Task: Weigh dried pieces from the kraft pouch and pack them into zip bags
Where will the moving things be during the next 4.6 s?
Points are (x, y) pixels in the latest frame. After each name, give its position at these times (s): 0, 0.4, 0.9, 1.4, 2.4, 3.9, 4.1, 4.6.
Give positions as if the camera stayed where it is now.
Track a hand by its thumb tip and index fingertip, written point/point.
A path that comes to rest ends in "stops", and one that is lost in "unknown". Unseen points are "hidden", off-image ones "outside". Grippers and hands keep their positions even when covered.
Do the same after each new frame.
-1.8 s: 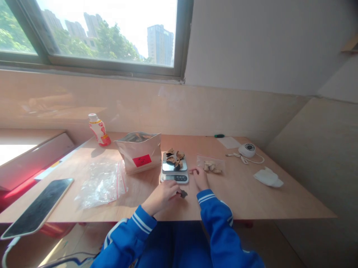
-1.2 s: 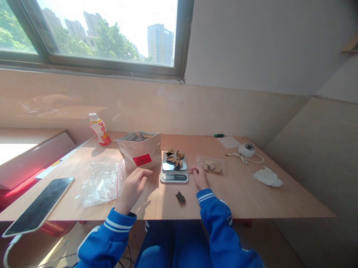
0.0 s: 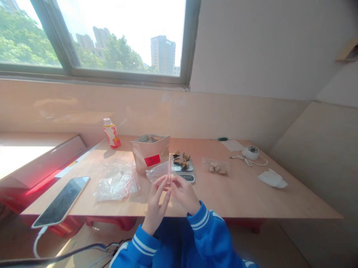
clear zip bag: (159, 176) (168, 168) (157, 175) (157, 183) (161, 178) hidden (162, 184) (161, 185)
bunch of dried peel pieces: (181, 160) (181, 160) (180, 158) (181, 159) (167, 175) (163, 182) stops
left hand: (167, 192)/(168, 178) (161, 172)/(160, 173) (150, 174)/(149, 173) (155, 173)/(155, 174) (156, 174)/(155, 176) unknown
right hand: (170, 181)/(167, 182) (177, 168)/(174, 163) (186, 167)/(180, 161) (186, 166)/(182, 164) (173, 161)/(168, 161) (184, 158)/(184, 156) (173, 159)/(172, 155) (177, 156)/(175, 154)

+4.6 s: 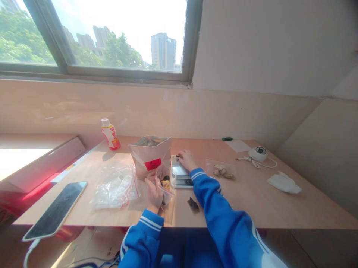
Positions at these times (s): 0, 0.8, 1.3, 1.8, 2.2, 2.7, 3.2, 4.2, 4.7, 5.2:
clear zip bag: (163, 191) (164, 187) (173, 185) (185, 186) (187, 189) (186, 190) (186, 191) stops
bunch of dried peel pieces: (165, 187) (165, 186) (175, 187) (185, 191) (188, 192) (186, 194) stops
right hand: (180, 158)/(177, 156) (167, 190)/(174, 173) (189, 176)/(185, 169) (203, 170)/(196, 169) (205, 175)/(200, 176) (204, 177)/(200, 178) (203, 178)/(201, 180) (199, 179)/(197, 178) (200, 179)/(196, 179) (197, 180)/(195, 180)

